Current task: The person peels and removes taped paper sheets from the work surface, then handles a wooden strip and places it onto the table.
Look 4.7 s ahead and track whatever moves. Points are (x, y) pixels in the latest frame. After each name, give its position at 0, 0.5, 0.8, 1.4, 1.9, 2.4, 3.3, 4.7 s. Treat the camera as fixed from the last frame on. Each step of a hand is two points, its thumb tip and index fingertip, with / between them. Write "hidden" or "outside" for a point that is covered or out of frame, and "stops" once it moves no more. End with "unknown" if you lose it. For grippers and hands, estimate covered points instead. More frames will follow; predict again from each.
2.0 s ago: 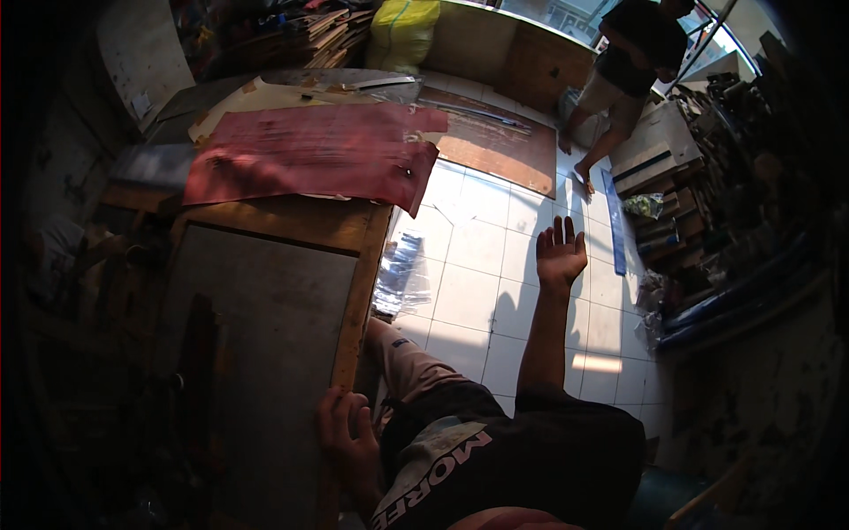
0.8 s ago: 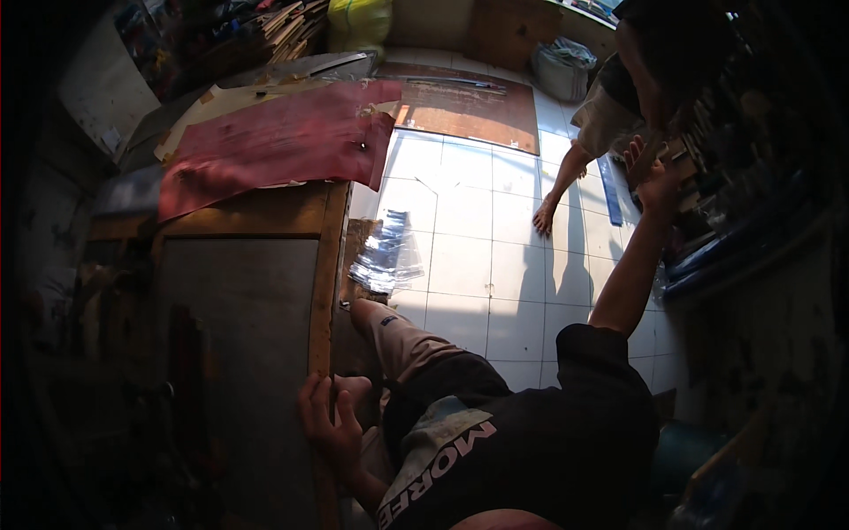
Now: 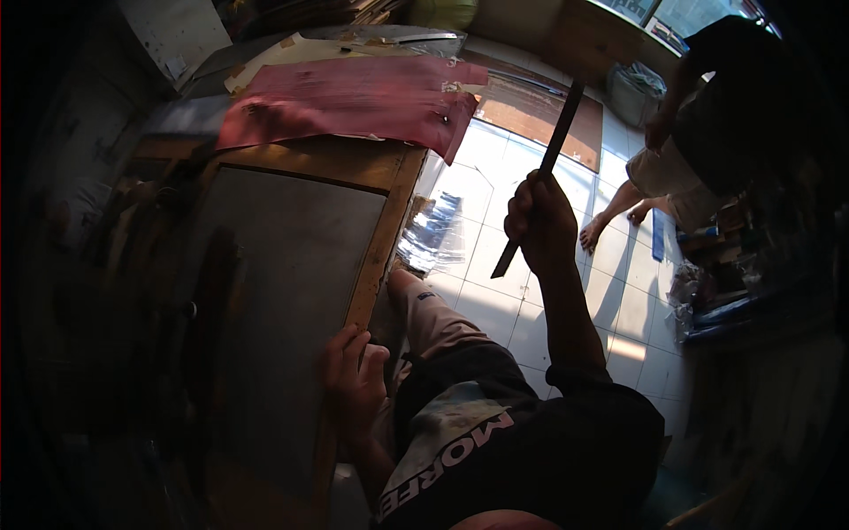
long flat brown strip with tape patches: (541, 179) (382, 216) (299, 275) (208, 286) (197, 276) (221, 281) (231, 296) (437, 173)
left hand: (375, 351)/(364, 340) (376, 355)/(359, 336) (308, 390)/(312, 378) (201, 401)/(189, 388) (193, 390)/(172, 380) (226, 417)/(224, 417) (233, 417)/(229, 408) (364, 309)/(358, 299)
right hand: (545, 184)/(531, 179) (391, 247)/(367, 246) (306, 262)/(279, 257) (260, 157)/(239, 186) (260, 142)/(233, 165) (263, 158)/(222, 151) (284, 110)/(250, 157) (499, 85)/(459, 73)

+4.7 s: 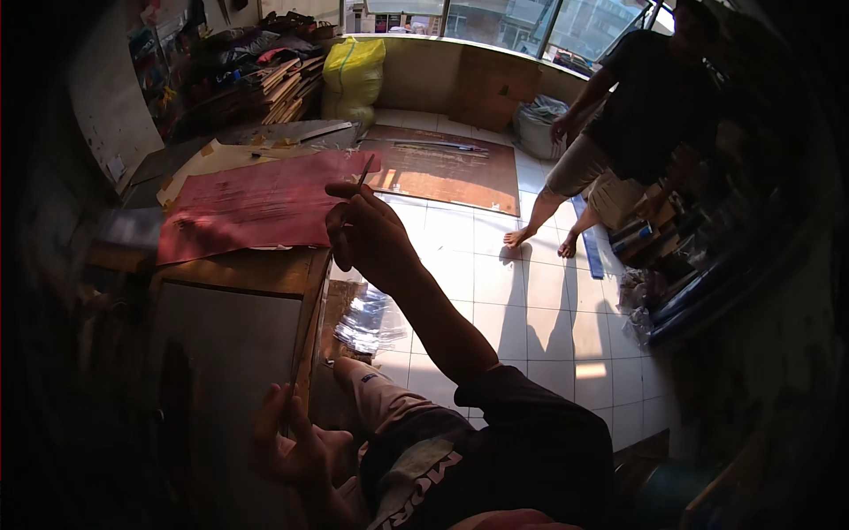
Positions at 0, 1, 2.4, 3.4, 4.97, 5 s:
long flat brown strip with tape patches: (316, 285) (237, 372) (215, 478) outside (237, 524) (236, 524)
left hand: (287, 402)/(278, 395) (223, 467)/(191, 462) outside outside outside outside
right hand: (356, 192)/(325, 188) (283, 248)/(263, 239) (217, 392)/(210, 383) (352, 526)/outside (244, 434)/(223, 418) (243, 432)/(222, 418)

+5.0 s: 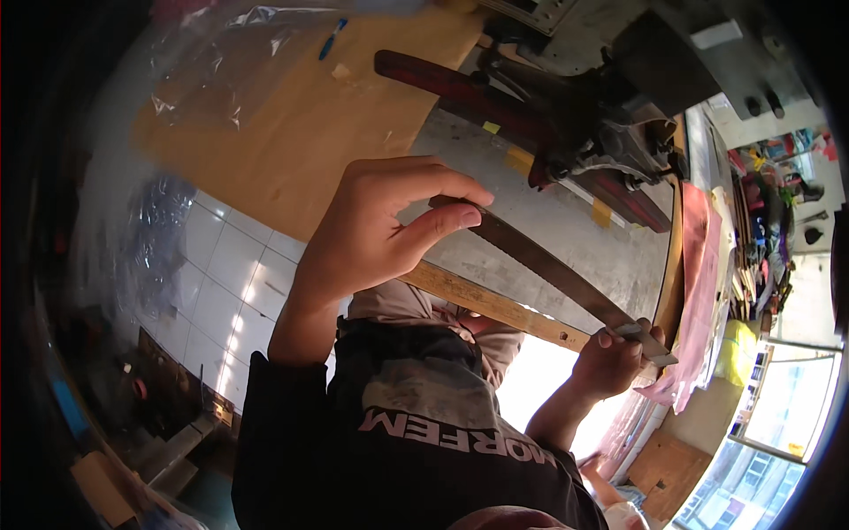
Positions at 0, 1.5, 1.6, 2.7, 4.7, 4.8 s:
long flat brown strip with tape patches: (557, 274) (560, 323) (555, 320) (506, 247) (576, 350) (573, 366)
left hand: (469, 220)/(479, 198) (452, 285)/(451, 266) (440, 287)/(438, 272) (412, 252)/(405, 250) (466, 291)/(487, 289) (457, 308)/(483, 310)
right hand: (639, 349)/(656, 331) (605, 358)/(611, 347) (604, 337)/(609, 318) (635, 244)/(631, 224) (647, 390)/(641, 382) (648, 406)/(642, 398)

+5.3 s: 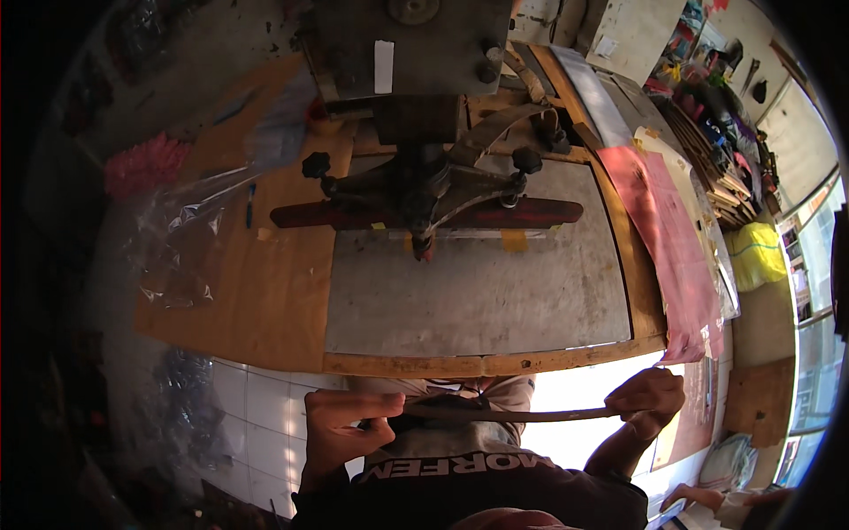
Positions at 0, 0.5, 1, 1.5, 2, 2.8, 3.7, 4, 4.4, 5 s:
long flat brown strip with tape patches: (515, 416) (576, 296) (584, 288) (550, 327) (455, 360) (407, 315) (473, 293) (482, 284) (487, 325) (473, 283)
left hand: (383, 413)/(398, 398) (327, 358)/(324, 356) (350, 361)/(344, 360) (248, 390)/(243, 384) (372, 384)/(372, 359) (339, 358)/(344, 349) (395, 310)/(400, 304) (405, 297)/(404, 288) (409, 339)/(410, 329) (381, 298)/(383, 288)
right hand: (628, 414)/(620, 404) (640, 345)/(632, 341) (635, 339)/(627, 335) (629, 350)/(620, 352) (537, 327)/(526, 332) (538, 242)/(537, 226) (562, 271)/(552, 281) (579, 275)/(569, 276) (618, 304)/(603, 281) (579, 277)/(575, 268)

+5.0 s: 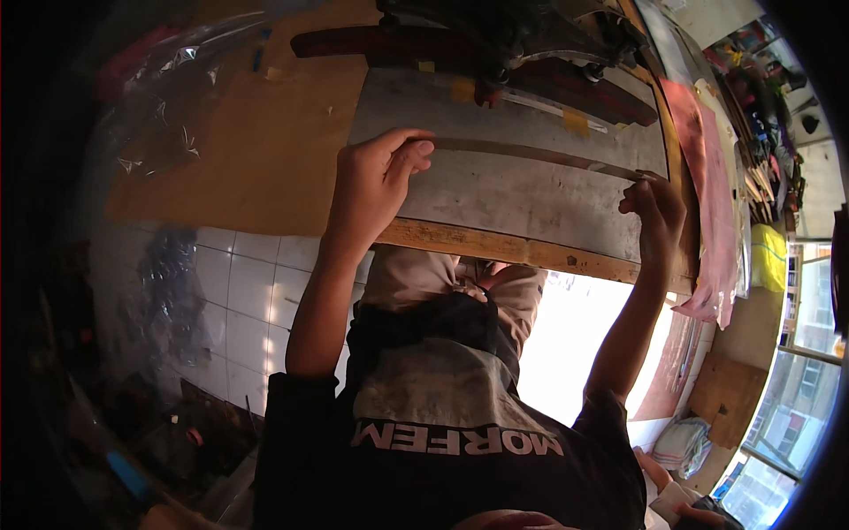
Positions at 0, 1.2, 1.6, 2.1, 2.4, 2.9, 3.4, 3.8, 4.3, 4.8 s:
long flat brown strip with tape patches: (537, 154) (514, 90) (519, 88) (520, 87) (518, 87) (517, 88) (515, 89) (512, 87) (495, 97) (491, 96)
left hand: (423, 146)/(425, 137) (415, 67)/(415, 66) (413, 63)/(413, 59) (414, 62)/(414, 56) (417, 64)/(414, 58) (415, 67)/(414, 62) (411, 65)/(410, 61) (408, 64)/(404, 59) (350, 52)/(354, 57) (360, 58)/(359, 56)
right hand: (645, 186)/(640, 176) (606, 121)/(601, 120) (611, 116)/(609, 116) stops

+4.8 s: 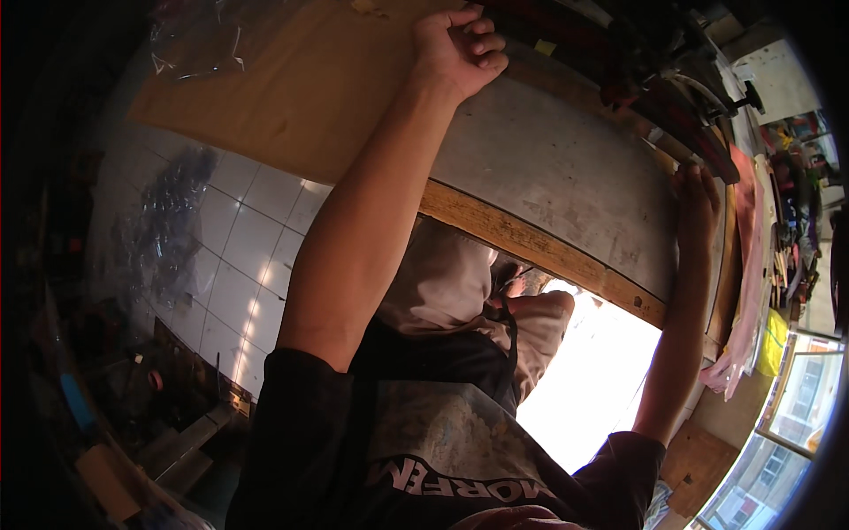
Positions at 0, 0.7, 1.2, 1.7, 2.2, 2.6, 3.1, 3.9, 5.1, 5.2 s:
long flat brown strip with tape patches: (594, 103) (607, 103) (627, 109) (718, 172) (767, 207) (758, 208) (819, 320) (783, 325) (793, 288) (793, 288)
thin dark brown strip: hidden hidden hidden hidden (737, 133) (737, 133) (737, 133) (737, 133) (738, 104) (744, 95)
left hand: (473, 12)/(470, 10) (475, 13)/(468, 13) (487, 37)/(486, 31) (542, 132)/(536, 114) (580, 113)/(593, 116) (585, 112)/(599, 119) (604, 170)/(609, 151) (588, 195)/(600, 191) (572, 233)/(579, 209) (572, 232)/(579, 208)
right hand: (696, 169)/(689, 162) (693, 168)/(686, 162) (694, 169)/(688, 164) (744, 198)/(738, 190) (772, 274)/(789, 262) (773, 262)/(793, 264) (749, 366)/(746, 366) (759, 321)/(762, 332) (721, 119)/(723, 124) (731, 111)/(729, 114)

